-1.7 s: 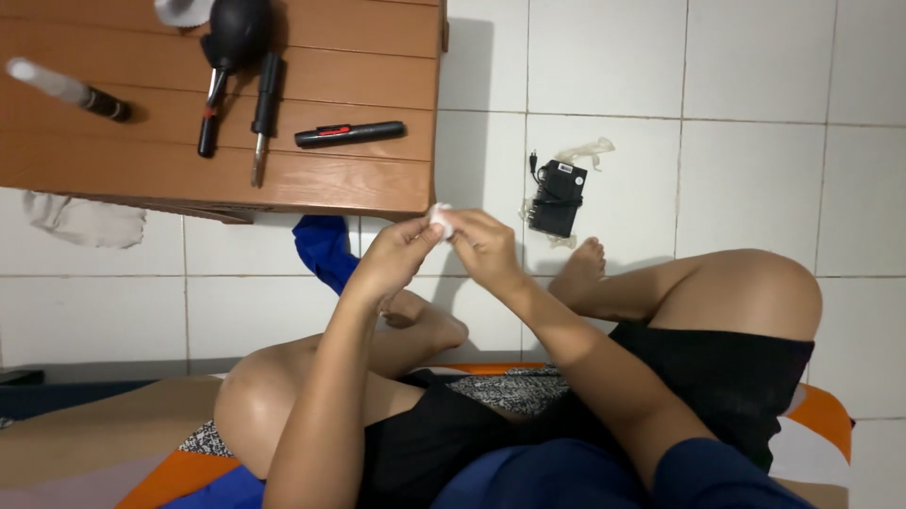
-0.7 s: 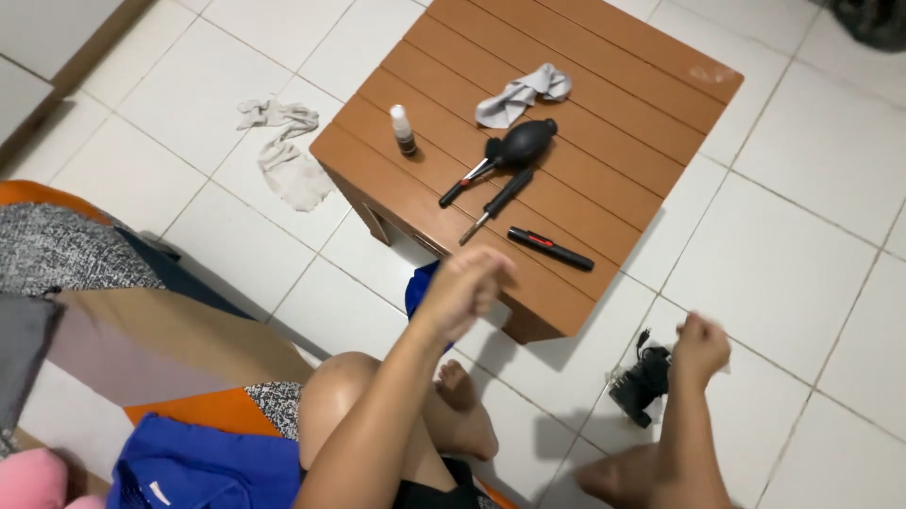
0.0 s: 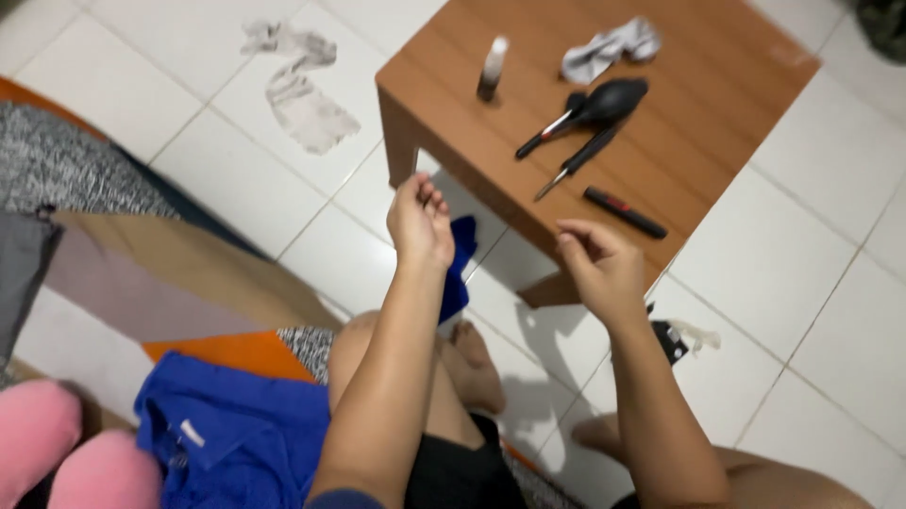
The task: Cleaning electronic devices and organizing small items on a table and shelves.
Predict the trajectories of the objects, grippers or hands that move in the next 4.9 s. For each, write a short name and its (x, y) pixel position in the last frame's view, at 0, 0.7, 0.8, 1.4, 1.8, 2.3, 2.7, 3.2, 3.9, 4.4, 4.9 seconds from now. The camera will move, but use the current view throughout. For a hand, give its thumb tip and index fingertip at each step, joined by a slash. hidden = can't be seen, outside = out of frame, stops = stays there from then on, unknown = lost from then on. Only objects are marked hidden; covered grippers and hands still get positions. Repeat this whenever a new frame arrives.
gray drawstring pouch: (21, 276) (21, 276) (21, 276) (21, 276) (19, 273) (30, 244) (428, 322) (579, 347) (551, 320) (557, 307) (547, 277)
black lens pen with red slider: (624, 212) (624, 212) (624, 212) (624, 212) (624, 212) (624, 212) (624, 212) (624, 212) (624, 212) (624, 212) (589, 250)
left hand: (416, 182)/(421, 182) (592, 273)/(603, 236) (618, 268)/(626, 237) (126, 222)/(114, 210) (106, 226)/(56, 214) (67, 289)/(68, 294) (380, 344)/(386, 314) (578, 336)/(573, 335) (544, 272)/(541, 269) (540, 313)/(565, 293) (512, 292)/(540, 267)
right hand: (560, 238)/(557, 227) (538, 210)/(517, 207) (543, 205)/(525, 205) (652, 142)/(649, 155) (652, 159)/(648, 156) (647, 160)/(650, 152) (528, 307)/(534, 259) (607, 369)/(608, 356) (588, 370)/(579, 360) (581, 337)/(581, 313) (614, 266)/(613, 242)

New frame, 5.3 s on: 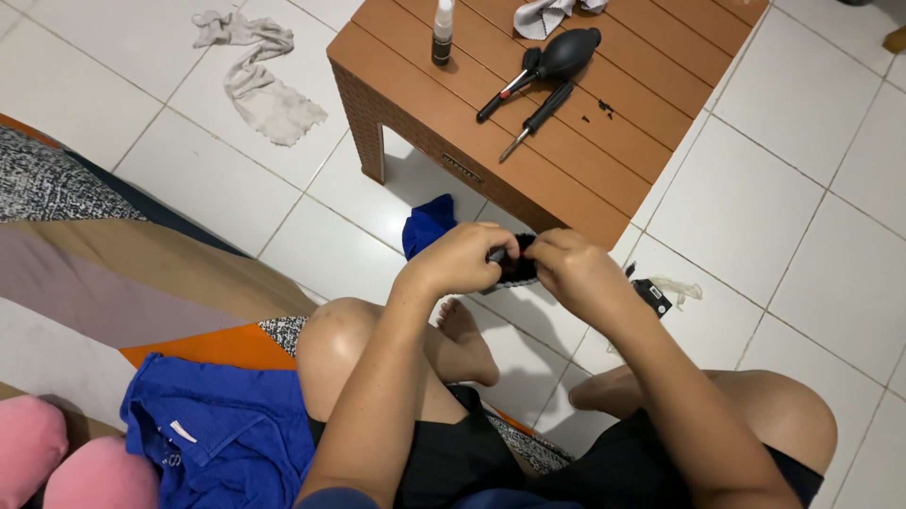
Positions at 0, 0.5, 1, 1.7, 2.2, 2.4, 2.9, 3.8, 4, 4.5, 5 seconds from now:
gray drawstring pouch: (515, 264) (500, 249) (486, 226) (484, 239) (479, 238) (476, 236) (469, 239) (468, 226) (467, 218) (459, 210) (460, 209)
black-handled screwdriver: (538, 120) (538, 120) (526, 143) (528, 231) (507, 238) (505, 237) (494, 241) (557, 143) (544, 132) (573, 143) (573, 143)
black rubber air blower: (566, 55) (566, 55) (566, 55) (566, 55) (566, 55) (566, 55) (566, 55) (566, 55) (566, 55) (556, 62) (505, 134)
small black cleaning brush: (508, 88) (508, 88) (508, 88) (508, 88) (508, 88) (508, 88) (508, 88) (508, 88) (508, 88) (508, 88) (528, 62)
left hand: (490, 270)/(512, 259) (471, 249)/(488, 247) (458, 236)/(475, 228) (461, 239)/(484, 226) (463, 241)/(486, 223) (465, 242)/(487, 225) (458, 239)/(481, 224) (437, 223)/(459, 211) (436, 221)/(455, 207) (433, 215)/(453, 201) (433, 212)/(455, 200)
right hand: (539, 268)/(532, 254) (527, 237)/(530, 220) (543, 137)/(530, 122) (517, 242)/(522, 225) (488, 253)/(501, 237) (484, 249)/(499, 237) (486, 244)/(488, 238) (550, 149)/(561, 133) (537, 146)/(553, 132) (539, 96)/(540, 70) (498, 78)/(498, 74)

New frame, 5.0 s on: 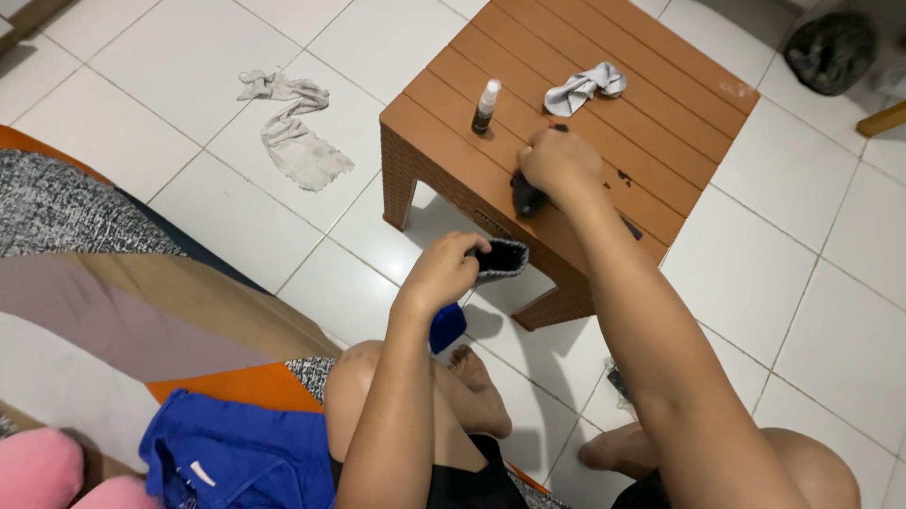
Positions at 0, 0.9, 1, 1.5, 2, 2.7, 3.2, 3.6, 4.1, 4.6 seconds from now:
gray drawstring pouch: (500, 260) (487, 266) (488, 269) (500, 278) (498, 295) (508, 299) (507, 305) (497, 289) (489, 289) (491, 269)
black rubber air blower: (529, 192) (524, 256) (521, 265) (546, 263) (503, 278) (535, 282) (506, 281) (505, 289) (498, 279) hidden
small black cleaning brush: (556, 133) (503, 226) (500, 239) hidden hidden hidden hidden hidden hidden hidden
left hand: (467, 261)/(486, 250) (469, 266)/(488, 247) (471, 268)/(491, 248) (476, 272)/(498, 256) (479, 271)/(499, 253) (485, 280)/(509, 264) (479, 266)/(497, 248) (489, 266)/(500, 250) (486, 269)/(497, 250) (465, 248)/(480, 244)
right hand: (529, 145)/(527, 141) (506, 260)/(518, 193) (505, 270)/(512, 212) (548, 248)/(599, 199) (521, 273)/(530, 266) (586, 274)/(587, 272) (543, 278)/(545, 277) (502, 297)/(514, 293) (493, 299)/(494, 282) (509, 276)/(511, 261)

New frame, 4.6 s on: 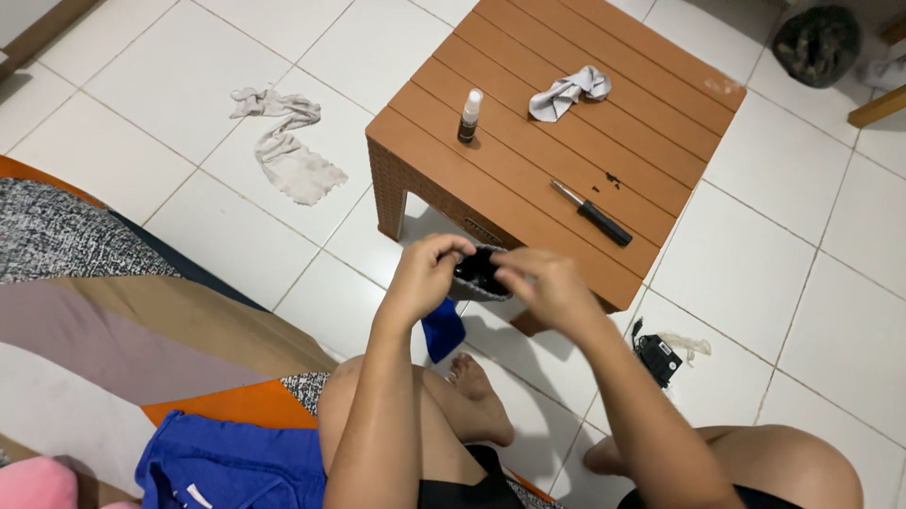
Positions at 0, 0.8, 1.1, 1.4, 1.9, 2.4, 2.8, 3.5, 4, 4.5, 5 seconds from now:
gray drawstring pouch: (478, 276) (484, 256) (484, 258) (487, 293) (470, 330) (474, 325) (479, 310) stops
light gray cleaning cloth: (569, 92) (569, 87) (563, 140) (525, 230) (503, 245) (531, 194) (539, 141) stops
left hand: (451, 256)/(467, 250) (459, 247)/(466, 244) (469, 250)/(465, 247) (490, 248)/(488, 241) (490, 256)/(480, 266) (483, 254)/(477, 257) stops
right hand: (497, 282)/(497, 266) (582, 83)/(583, 77) (576, 133)/(565, 122) (545, 205)/(520, 192) (531, 232)/(518, 235) (540, 181)/(542, 163) (631, 182)/(634, 163) (600, 189)/(594, 181) (590, 194)/(590, 187) (596, 194)/(594, 186) (651, 165)/(650, 159)

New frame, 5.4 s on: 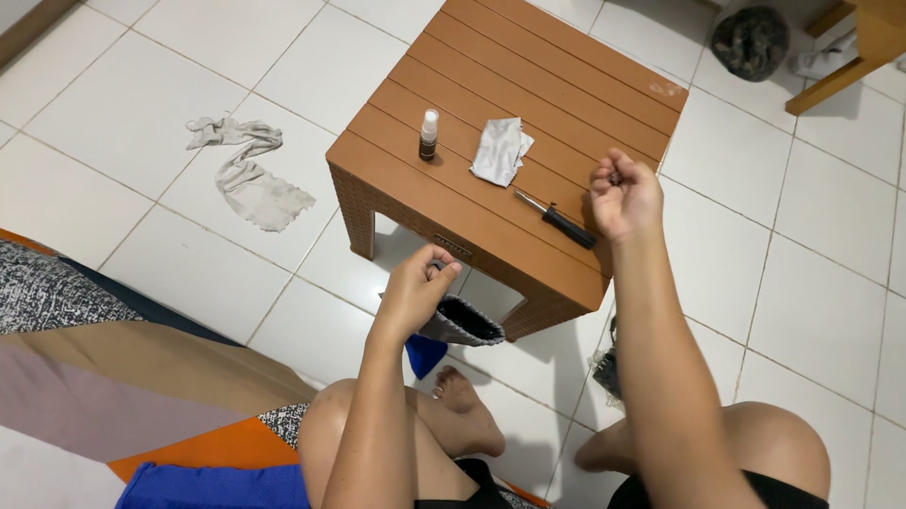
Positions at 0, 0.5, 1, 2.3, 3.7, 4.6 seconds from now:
gray drawstring pouch: (463, 322) (459, 322) (462, 325) (457, 324) (453, 333) (496, 340)
small spray bottle with white cap: (428, 136) (428, 136) (428, 136) (428, 136) (469, 201) (556, 361)
left hand: (457, 268)/(451, 269) (456, 268)/(447, 269) (457, 270)/(451, 270) (466, 295)/(451, 274) (466, 307)/(450, 277) (497, 298)/(495, 283)
right hand: (623, 166)/(617, 156) (658, 176)/(656, 175) (624, 192)/(624, 198) (564, 200)/(568, 199) (478, 177)/(471, 184) (543, 375)/(531, 339)

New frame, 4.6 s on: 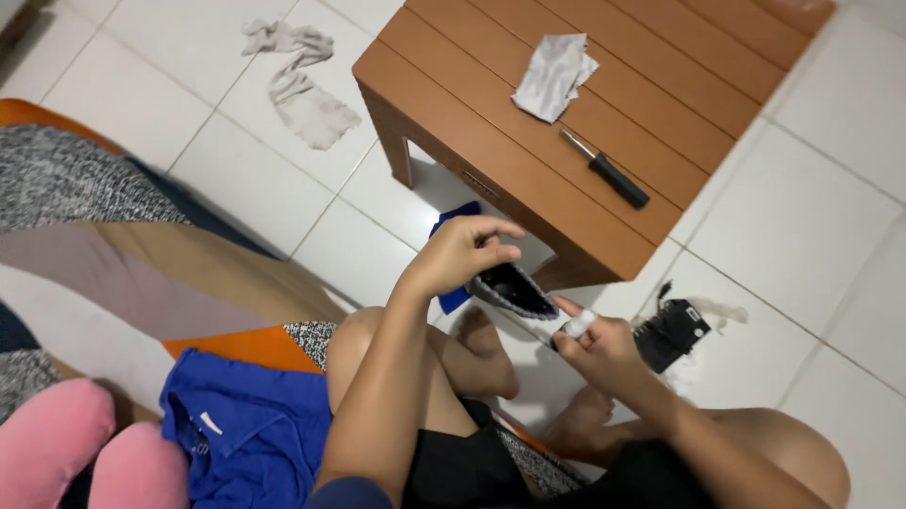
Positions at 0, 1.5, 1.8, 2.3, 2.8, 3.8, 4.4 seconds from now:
gray drawstring pouch: (512, 297) hidden hidden hidden hidden outside outside
small spray bottle with white cap: (573, 329) hidden hidden hidden hidden hidden outside

